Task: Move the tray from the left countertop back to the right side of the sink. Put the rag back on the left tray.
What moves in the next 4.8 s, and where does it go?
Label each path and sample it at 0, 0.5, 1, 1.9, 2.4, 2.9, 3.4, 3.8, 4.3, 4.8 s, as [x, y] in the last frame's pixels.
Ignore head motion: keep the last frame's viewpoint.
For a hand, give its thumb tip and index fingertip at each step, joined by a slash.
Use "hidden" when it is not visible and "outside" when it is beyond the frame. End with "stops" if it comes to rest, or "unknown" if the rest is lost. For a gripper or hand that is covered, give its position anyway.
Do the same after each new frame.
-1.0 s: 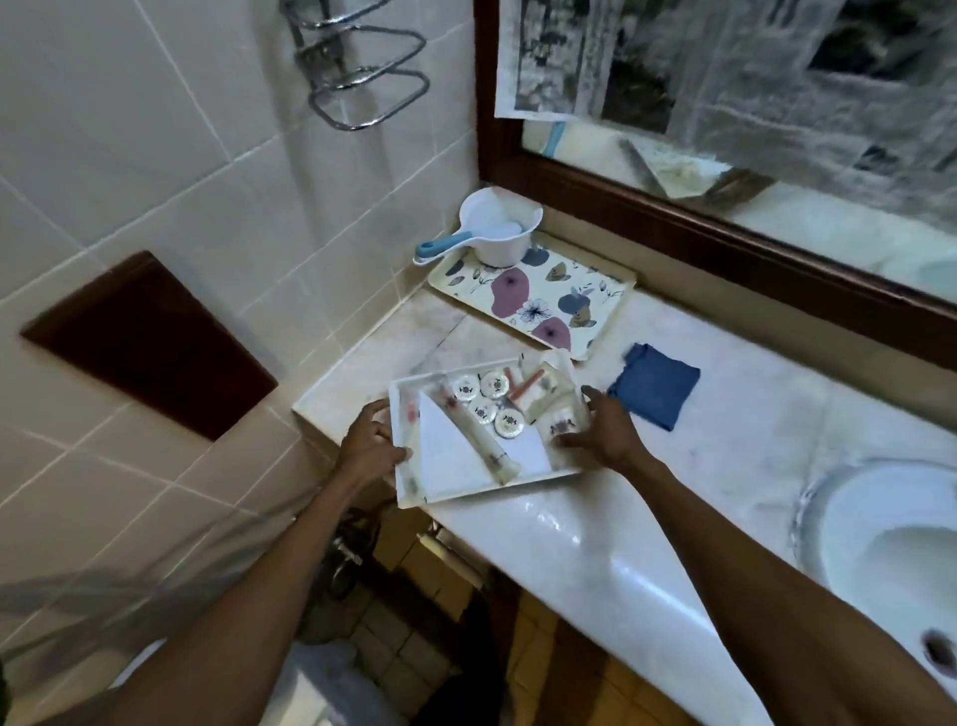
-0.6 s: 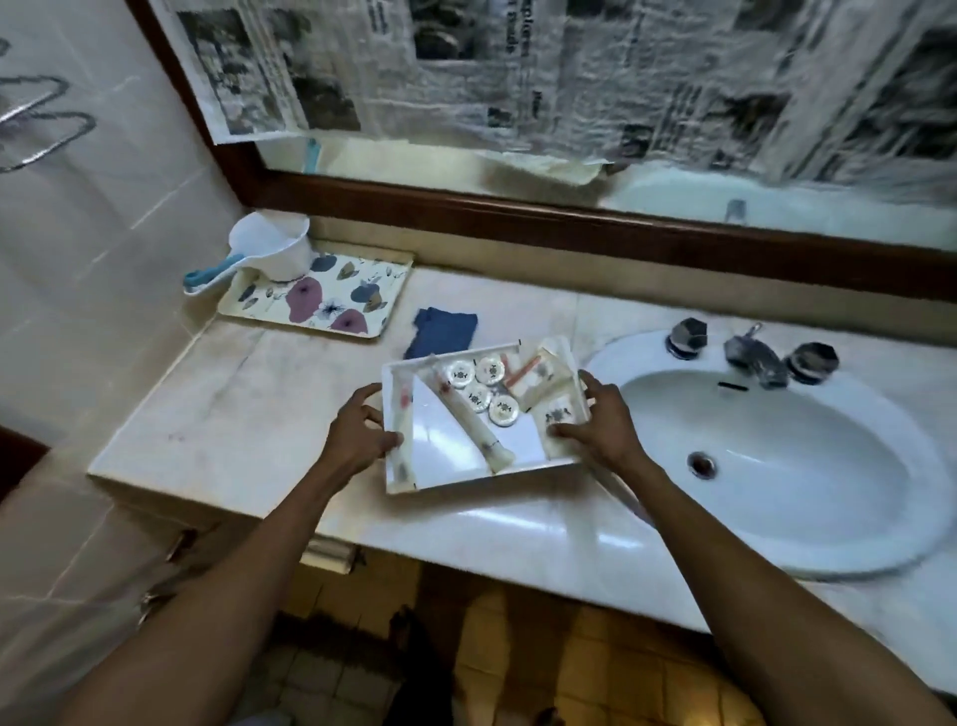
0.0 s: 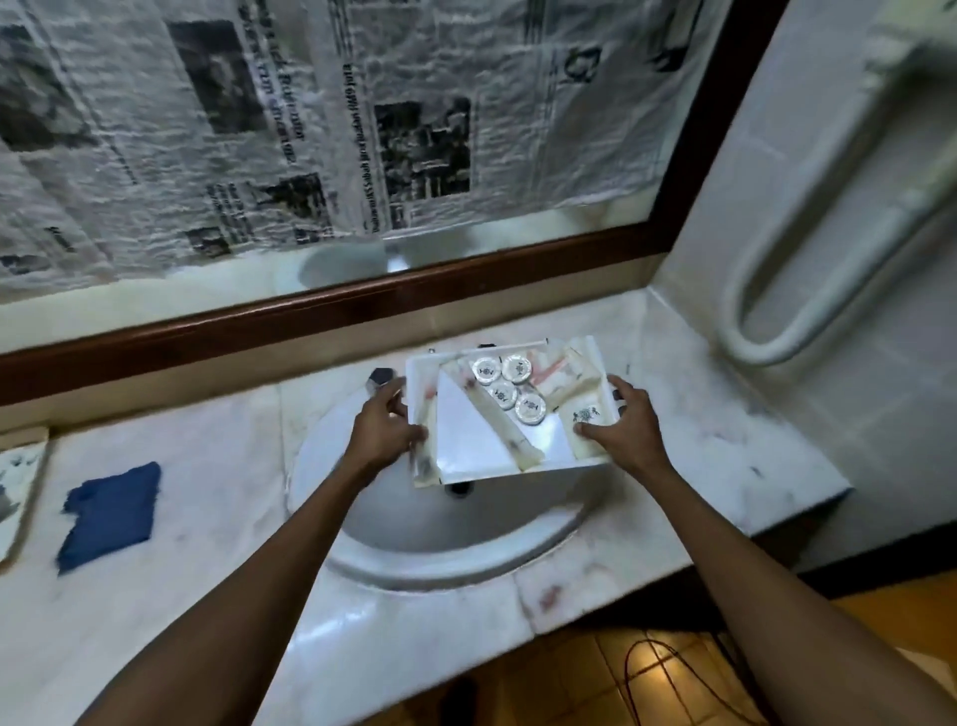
white tray of toiletries: [510, 410] [603, 349] [610, 337] [616, 328] [622, 323] [622, 323] hidden hidden hidden hidden
folded blue rag: [111, 513] [111, 513] [111, 513] [111, 513] [111, 513] [111, 513] [111, 513] [131, 508] [113, 520] outside
left hand: [423, 436]/[408, 385] [532, 344]/[529, 316] [562, 337]/[544, 312] [577, 326]/[551, 316] [549, 293]/[541, 291] [279, 411]/[282, 404] [113, 509]/[108, 508] [140, 487]/[139, 450] [104, 480]/[111, 464] outside
right hand: [576, 430]/[608, 382] [666, 359]/[692, 339] [647, 333]/[674, 309] [660, 341]/[680, 300] [604, 307]/[603, 294] [360, 358]/[358, 350] [205, 465]/[211, 454] [211, 459]/[215, 450] [187, 452]/[189, 440] [115, 485]/[136, 451]

